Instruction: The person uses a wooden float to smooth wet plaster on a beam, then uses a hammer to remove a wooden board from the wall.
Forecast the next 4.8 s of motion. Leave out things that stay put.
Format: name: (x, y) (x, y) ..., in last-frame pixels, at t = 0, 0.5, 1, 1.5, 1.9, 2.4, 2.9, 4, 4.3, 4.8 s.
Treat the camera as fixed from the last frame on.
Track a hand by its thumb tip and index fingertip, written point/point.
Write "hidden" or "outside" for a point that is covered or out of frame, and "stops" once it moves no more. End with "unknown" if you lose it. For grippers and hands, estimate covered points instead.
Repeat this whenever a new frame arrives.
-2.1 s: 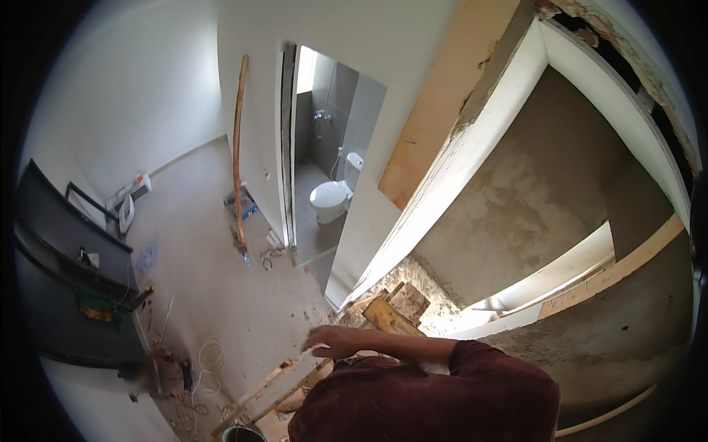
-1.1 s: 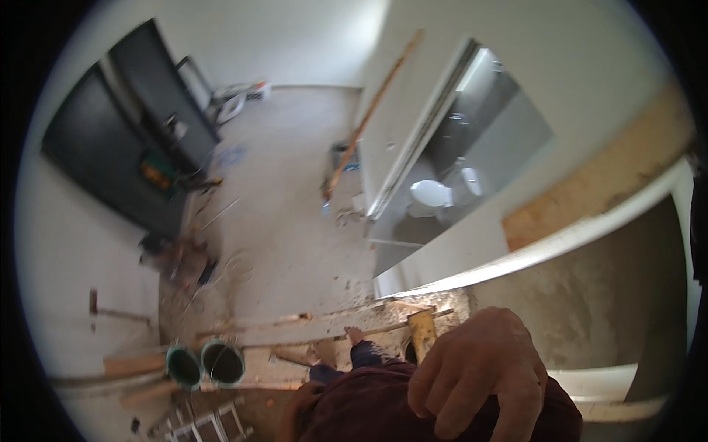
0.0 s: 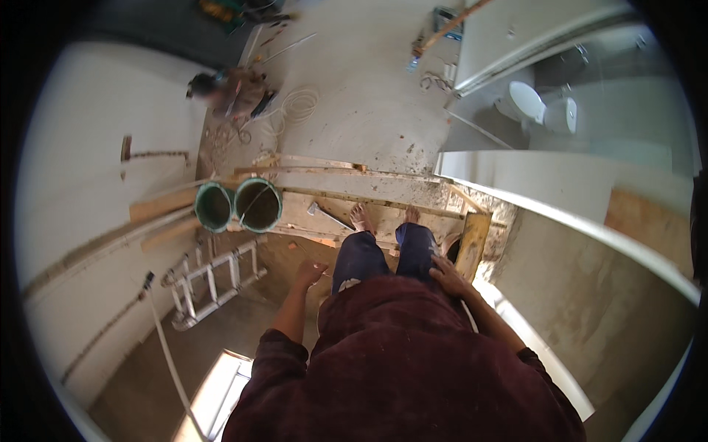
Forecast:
hatchet-style hammer with dark handle: (329, 215) (329, 215) (328, 215) (337, 215) (463, 179) (633, 263) (634, 250) (646, 260) (645, 256) (621, 254)
left hand: (328, 266)/(324, 266) (351, 244)/(351, 246) (348, 222)/(342, 228) (353, 229)/(347, 233) (448, 229)/(444, 228) (610, 192)/(603, 186) unknown
right hand: (431, 273)/(434, 259) (441, 278)/(441, 258) (448, 257)/(449, 242) (436, 249)/(435, 240) (459, 187)/(446, 179) (620, 266)/(626, 258) (627, 243)/(630, 238) (654, 247)/(646, 246) (654, 245)/(645, 246) (618, 241)/(622, 241)

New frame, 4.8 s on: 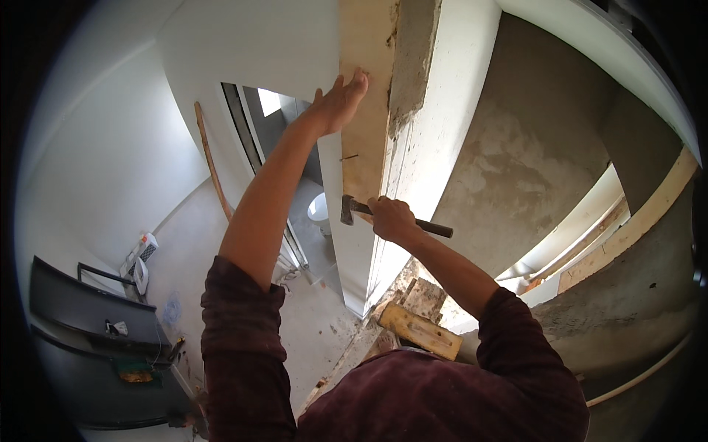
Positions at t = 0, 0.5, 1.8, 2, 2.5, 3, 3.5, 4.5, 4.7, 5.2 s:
hatchet-style hammer with dark handle: (385, 214) (367, 204) (413, 5) outside outside outside outside outside stops
left hand: (366, 83)/(362, 75) (363, 87)/(361, 78) (370, 29)/(350, 9) (376, 24)/(359, 5) (378, 23)/(360, 2) unknown
right hand: (373, 218)/(376, 211) (369, 203)/(371, 204) (434, 24)/(434, 8) outside outside outside outside outside outside outside

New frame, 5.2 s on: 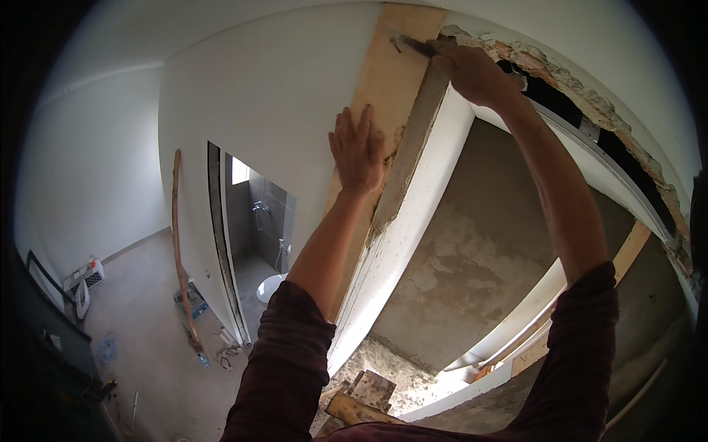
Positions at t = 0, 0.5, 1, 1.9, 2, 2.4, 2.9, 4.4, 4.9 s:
hatchet-style hammer with dark handle: (445, 56) (442, 81) (440, 51) (364, 307) (356, 296) (373, 344) (370, 315) (392, 312) (434, 102)
light wooden board with nails: (371, 138) (371, 138) (371, 138) (371, 138) (371, 138) (363, 201) (345, 197) (341, 151) (358, 162)
right hand: (443, 51)/(440, 39) (430, 84)/(418, 64) (435, 45)/(433, 34) (358, 308)/(342, 289) (357, 301)/(343, 280) (368, 339)/(366, 332) (365, 318)/(371, 307) (389, 318)/(393, 305) (414, 108)/(424, 100)

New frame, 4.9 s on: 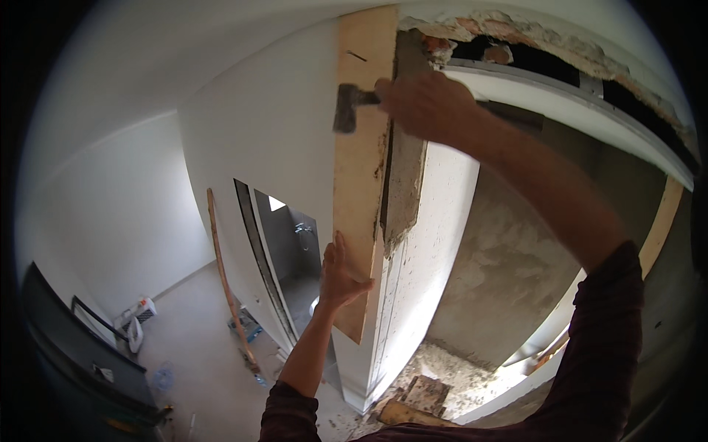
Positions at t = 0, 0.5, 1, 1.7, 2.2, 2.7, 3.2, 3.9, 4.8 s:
hatchet-style hammer with dark handle: (407, 103) (420, 90) (410, 326) (395, 395) (365, 399) (312, 419) (301, 389) (292, 379) (300, 399)
light wooden board with nails: (358, 177) (352, 170) (228, 288) outside outside (288, 437) (278, 412) (268, 414) (269, 412)
left hand: (371, 283)/(335, 233) (355, 287)/(320, 237) (314, 367)/(272, 335) outside/(290, 436) outside/(277, 437) (252, 425)/(276, 409) (272, 418)/(272, 410) (265, 420)/(264, 412) (267, 424)/(266, 413)
right hand: (388, 115)/(398, 103) (396, 100)/(412, 89) (410, 331)/(416, 333) (383, 396)/(390, 398) (356, 402)/(360, 406) (293, 422)/(299, 419) (300, 391)/(302, 386) (286, 387)/(293, 384) (295, 399)/(298, 394)

